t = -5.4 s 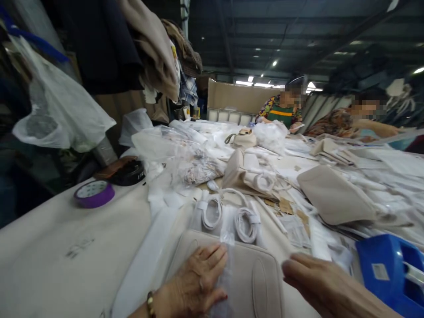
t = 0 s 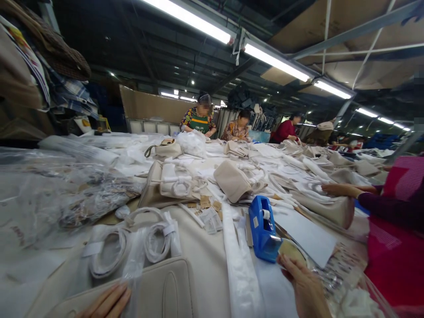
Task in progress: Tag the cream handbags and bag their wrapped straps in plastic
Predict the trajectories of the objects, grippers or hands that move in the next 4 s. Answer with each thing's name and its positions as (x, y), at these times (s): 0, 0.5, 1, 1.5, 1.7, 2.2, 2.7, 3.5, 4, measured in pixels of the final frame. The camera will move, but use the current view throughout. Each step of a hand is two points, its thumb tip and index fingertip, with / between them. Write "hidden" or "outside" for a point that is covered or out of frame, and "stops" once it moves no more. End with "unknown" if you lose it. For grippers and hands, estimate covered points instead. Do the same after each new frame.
cream handbag with coiled wrapped straps: hidden hidden outside (128, 311) (129, 309) (131, 303) (134, 301) (135, 306) outside
piece of clear tape: hidden (276, 251) (212, 262) (128, 278) (127, 276) (131, 268) (133, 266) (139, 267) hidden
right hand: (281, 256)/(279, 258) (278, 264)/(285, 274) (184, 305)/(199, 317) (136, 269)/(142, 270) (137, 265)/(143, 267) (145, 252)/(138, 261) (141, 246)/(142, 251) (144, 247)/(142, 241) (138, 297)/(120, 289)

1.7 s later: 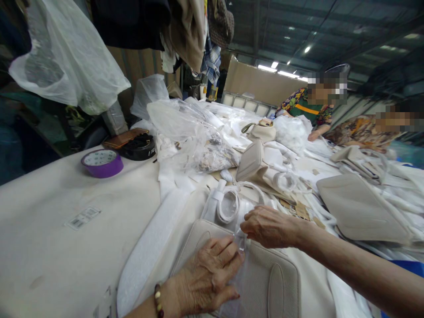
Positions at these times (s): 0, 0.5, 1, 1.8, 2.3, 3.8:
cream handbag with coiled wrapped straps: (242, 265) (244, 263) (245, 262) (243, 265) (234, 266) (263, 262)
white foam wrapping strip: (149, 250) (149, 250) (149, 250) (149, 250) (149, 250) (325, 295)
left hand: (241, 302)/(245, 257) (242, 296)/(245, 262) (241, 295)/(245, 260) (241, 297)/(246, 259) (243, 302)/(233, 273) (282, 298)/(294, 285)
right hand: (250, 234)/(252, 238) (257, 227)/(247, 229) (252, 218)/(248, 221) (248, 218)/(244, 210) (250, 263)/(237, 243) outside/(368, 301)

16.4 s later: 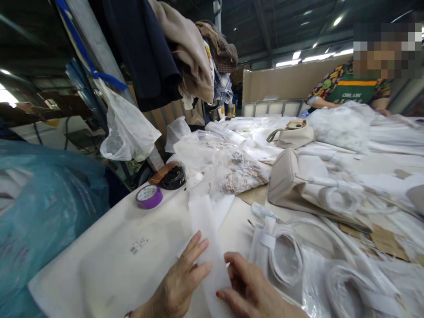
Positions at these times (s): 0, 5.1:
left hand: (188, 276)/(208, 273) (232, 263)/(233, 269)
right hand: (225, 293)/(220, 266) (239, 266)/(239, 271)

